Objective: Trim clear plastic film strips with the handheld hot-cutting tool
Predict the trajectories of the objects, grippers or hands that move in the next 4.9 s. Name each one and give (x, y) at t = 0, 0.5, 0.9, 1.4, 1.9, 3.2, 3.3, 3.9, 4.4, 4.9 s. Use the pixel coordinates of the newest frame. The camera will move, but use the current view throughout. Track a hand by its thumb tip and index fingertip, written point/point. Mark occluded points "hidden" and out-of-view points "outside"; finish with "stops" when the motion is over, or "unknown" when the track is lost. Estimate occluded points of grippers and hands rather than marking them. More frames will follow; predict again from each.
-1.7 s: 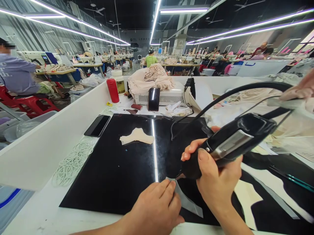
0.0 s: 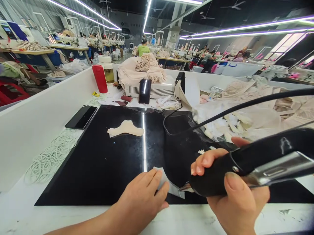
black handheld hot-cutting tool: (255, 166) (271, 171) (272, 171) (273, 171) (287, 185) (197, 151) (191, 150) (180, 148) (182, 156) (201, 145)
translucent plastic film piece: (166, 182) (165, 182) (167, 184) (161, 177) (161, 177) (152, 185) (150, 185) (147, 186) (147, 188) (156, 184)
left hand: (171, 202)/(167, 182) (169, 201)/(165, 183) (172, 202)/(167, 182) (181, 219)/(178, 197) (177, 220)/(177, 198) (137, 191)/(139, 185) (136, 190)/(138, 183) (123, 183)/(135, 188) (121, 182)/(134, 187) (127, 185)/(139, 190)
right hand: (227, 170)/(234, 141) (238, 172)/(247, 145) (234, 175)/(246, 146) (231, 173)/(244, 146) (249, 189)/(255, 153) (167, 157)/(178, 135) (162, 158)/(173, 136) (153, 159)/(164, 139) (153, 163)/(163, 143) (165, 164)/(172, 141)

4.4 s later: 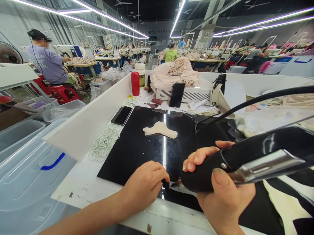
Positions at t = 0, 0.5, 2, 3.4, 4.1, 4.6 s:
black handheld hot-cutting tool: (250, 160) (281, 151) (273, 155) (309, 159) (285, 155) (282, 160)
translucent plastic film piece: (184, 189) (193, 188) (191, 188) (187, 180) (183, 178) (182, 180)
left hand: (157, 176)/(169, 184) (162, 181)/(173, 189) (177, 205)/(192, 180) (174, 183)/(172, 180) (185, 203)/(194, 178) (186, 205)/(194, 178)
right hand: (211, 161)/(217, 145) (230, 163)/(230, 144) (224, 153)/(238, 142) (258, 150)/(277, 144) (237, 151)/(252, 144) (233, 156)/(248, 147)

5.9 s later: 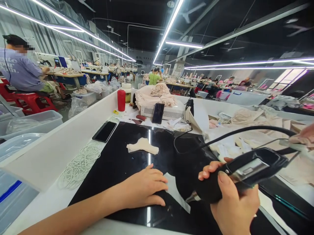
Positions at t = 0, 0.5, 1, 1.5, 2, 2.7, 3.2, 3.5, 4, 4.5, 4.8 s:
black handheld hot-cutting tool: (238, 174) (240, 164) (230, 171) (231, 170) (227, 173) (239, 174) (241, 173) (242, 173) (251, 175) (253, 174) (249, 174)
translucent plastic film piece: (172, 187) (173, 193) (171, 194) (172, 194) (169, 194) (171, 197) (171, 197) (171, 197) (173, 197) (168, 198) (167, 198)
left hand: (166, 211)/(168, 195) (168, 203)/(170, 202) (164, 200)/(171, 198) (165, 209)/(173, 201) (165, 222)/(174, 206) (167, 219)/(169, 206) (169, 228)/(177, 205) (170, 227)/(178, 205) (169, 226)/(179, 206) (163, 192)/(169, 187) (161, 189)/(165, 182)
right hand: (215, 168)/(224, 163) (216, 161)/(229, 158) (203, 169)/(212, 161) (202, 168)/(213, 161) (199, 173)/(208, 164) (209, 172)/(218, 163) (215, 170)/(226, 163) (217, 168)/(228, 163) (225, 169)/(237, 164) (228, 167)/(241, 165) (223, 168)/(237, 164)

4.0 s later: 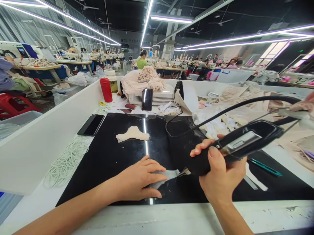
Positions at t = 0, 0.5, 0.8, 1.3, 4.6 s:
black handheld hot-cutting tool: (233, 146) (234, 145) (231, 145) (228, 135) (257, 131)
translucent plastic film piece: (164, 176) (160, 178) (160, 178) (158, 176) hidden
left hand: (161, 200)/(170, 183) (155, 173)/(160, 168) (154, 171)/(157, 165) (153, 171)/(152, 173) (212, 195)/(207, 190)
right hand: (207, 144)/(219, 138) (210, 142)/(222, 138) (206, 143)/(219, 138) (204, 140)/(213, 134) (230, 180)/(224, 177)

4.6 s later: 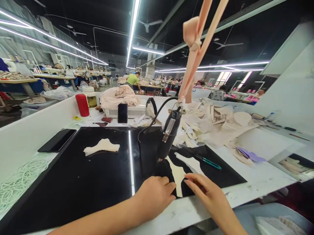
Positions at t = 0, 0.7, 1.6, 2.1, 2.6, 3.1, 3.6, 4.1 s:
translucent plastic film piece: hidden hidden hidden (182, 188) (193, 195) (197, 163) (170, 186) (136, 196)
cream T-shaped cut piece: (178, 174) (177, 173) (177, 174) (176, 174) (178, 177) (177, 176) (169, 176) (169, 176)
left hand: (173, 197)/(170, 194) (177, 198)/(171, 188) (174, 196)/(173, 187) (175, 197)/(175, 189) (173, 196)/(171, 196) (175, 197)/(177, 190) (159, 161)/(165, 184) (137, 184)/(136, 182)
right hand: (185, 179)/(183, 178) (180, 183)/(179, 187) (182, 180)/(184, 192) (182, 181)/(185, 193) (185, 171)/(187, 180) (197, 137)/(195, 143) unknown

